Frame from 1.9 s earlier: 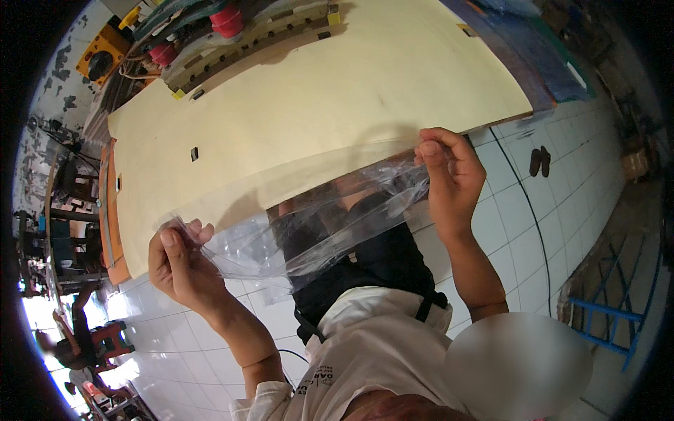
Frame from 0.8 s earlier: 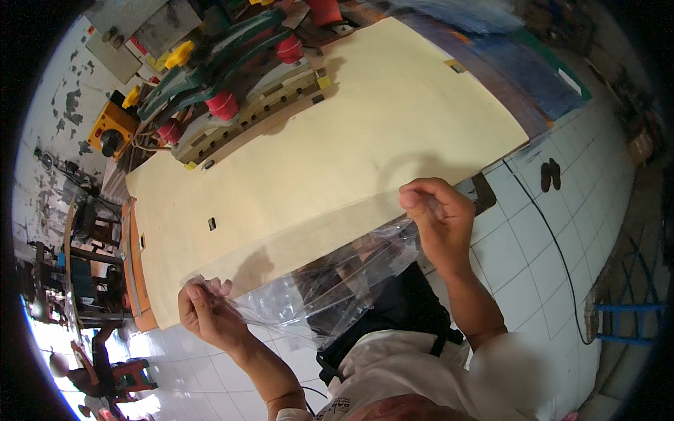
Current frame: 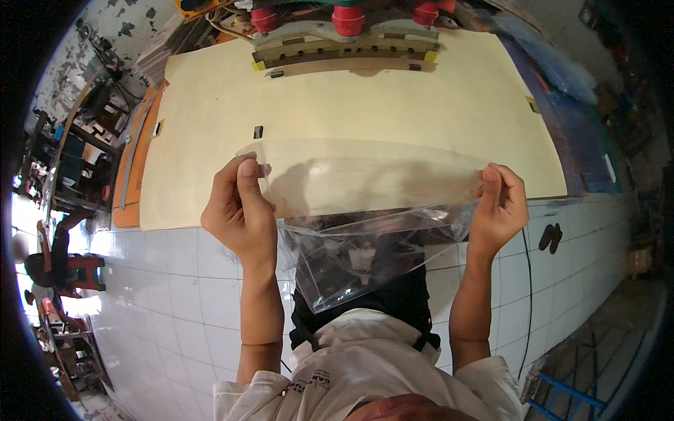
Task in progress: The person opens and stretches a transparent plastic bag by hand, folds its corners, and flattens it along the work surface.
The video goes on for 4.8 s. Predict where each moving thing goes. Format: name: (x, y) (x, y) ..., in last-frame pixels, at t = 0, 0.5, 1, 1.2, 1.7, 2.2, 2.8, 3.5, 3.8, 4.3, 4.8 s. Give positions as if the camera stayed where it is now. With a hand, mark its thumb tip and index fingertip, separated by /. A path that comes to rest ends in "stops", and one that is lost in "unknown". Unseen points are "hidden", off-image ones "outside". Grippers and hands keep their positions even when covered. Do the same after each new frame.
transparent plastic bag: (363, 216) (357, 212) (355, 207) (353, 209) (353, 211) (353, 211) (351, 214) (352, 216) (351, 216) (347, 221) (359, 211)
left hand: (245, 160)/(253, 156) (253, 148)/(265, 154) (251, 148)/(264, 148) (252, 148)/(264, 148) (253, 147)/(269, 149) (256, 145)/(272, 147) (254, 150)/(267, 152) (254, 158)/(262, 144) (248, 160)/(256, 148) (251, 165)/(254, 147) (234, 159)/(235, 149)
right hand: (488, 168)/(489, 168) (484, 160)/(485, 161) (486, 160)/(487, 160) (488, 160)/(488, 160) (492, 161)/(489, 160) (493, 161)/(488, 160) (496, 160)/(491, 160) (497, 163)/(493, 163) (497, 162)/(493, 162) (497, 161)/(493, 161) (487, 160)/(484, 155)

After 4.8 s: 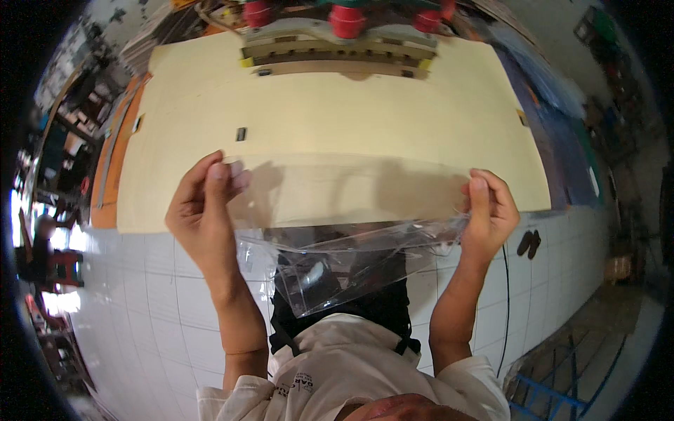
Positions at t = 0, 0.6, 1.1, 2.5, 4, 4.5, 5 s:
transparent plastic bag: (348, 226) (370, 227) (368, 225) (360, 225) (345, 229) (349, 225) (358, 233)
left hand: (217, 166)/(218, 154) (202, 167)/(205, 153) (185, 167)/(189, 153) (172, 169)/(177, 154) (204, 160)/(206, 150) (214, 148)/(214, 140) (221, 157)/(225, 148)
right hand: (478, 177)/(476, 171) (471, 181)/(463, 171) (465, 184)/(450, 184) (462, 186)/(453, 180) (477, 163)/(467, 165) (475, 157)/(465, 159) (498, 191)/(489, 187)

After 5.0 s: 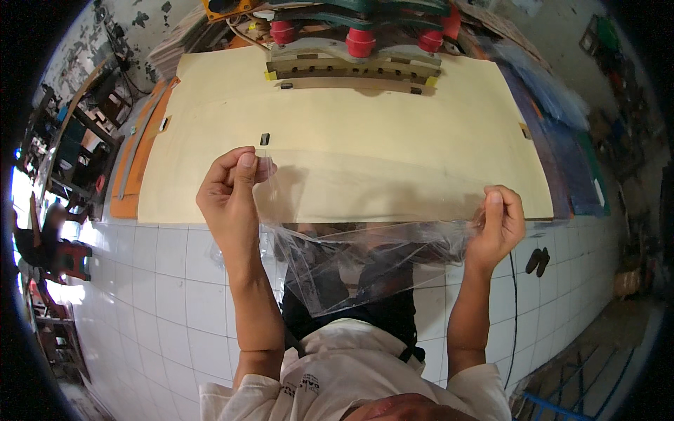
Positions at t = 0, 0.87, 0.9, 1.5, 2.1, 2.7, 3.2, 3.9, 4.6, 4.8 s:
transparent plastic bag: (363, 226) (433, 358) (436, 360) (488, 365) (523, 310) (488, 259) (418, 242) (356, 230) (347, 213) (364, 201)
left hand: (245, 154)/(248, 148) (448, 300)/(437, 296) (454, 302)/(445, 297) (533, 335)/(538, 341) (451, 301)/(492, 278) (425, 246)/(421, 204) (347, 209)/(348, 203) (286, 188)/(281, 182) (253, 159)/(260, 160) (239, 163)/(247, 170)
right hand: (493, 192)/(486, 189) (459, 298)/(421, 262) (465, 300)/(426, 264) (541, 332)/(530, 307) (608, 276)/(601, 265) (627, 221)/(618, 208) (568, 204)/(563, 197) (511, 182)/(504, 180) (479, 154)/(472, 155) (474, 153)/(467, 154)

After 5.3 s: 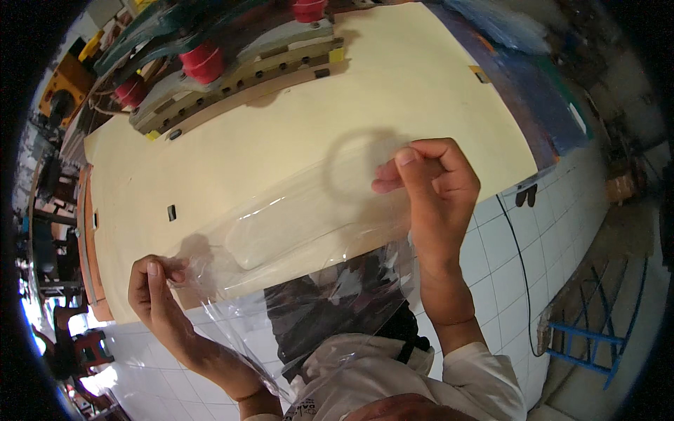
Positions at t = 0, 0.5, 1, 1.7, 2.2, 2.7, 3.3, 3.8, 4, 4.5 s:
transparent plastic bag: (300, 263) (280, 281) (272, 281) (268, 276) (276, 284) (273, 282) (262, 284) (264, 284) (268, 286) (266, 265)
left hand: (150, 264)/(163, 262) (195, 289)/(190, 260) (167, 259)/(178, 253) (168, 250)/(180, 248) (178, 255)/(180, 246) (165, 253)/(177, 252) (156, 245)/(170, 249) (151, 245)/(164, 246) (149, 245)/(162, 246) (136, 205)/(143, 207)
right hand: (403, 153)/(402, 153) (435, 144)/(431, 147) (441, 148)/(435, 151) (429, 135)/(426, 136) (446, 128)/(442, 131) (447, 130)/(441, 132) (434, 131)/(433, 134) (434, 132)/(430, 133) (434, 134)/(431, 135) (398, 100)/(399, 103)

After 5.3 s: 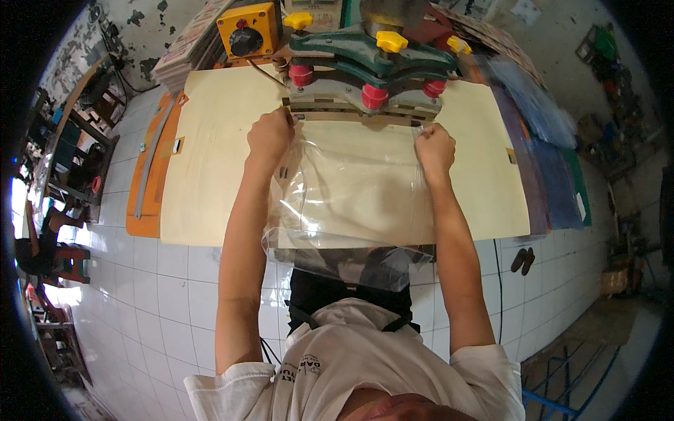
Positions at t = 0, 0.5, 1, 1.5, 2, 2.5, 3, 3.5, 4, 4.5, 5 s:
left hand: (291, 121)/(286, 122) (297, 128)/(283, 130) (295, 128)/(281, 132) (290, 130)/(281, 132) (287, 127)/(281, 130) (289, 128)/(281, 128) (288, 128)/(278, 129) (280, 126)/(277, 134) (277, 126)/(275, 134) (283, 127)/(277, 135) (284, 126)/(278, 135)

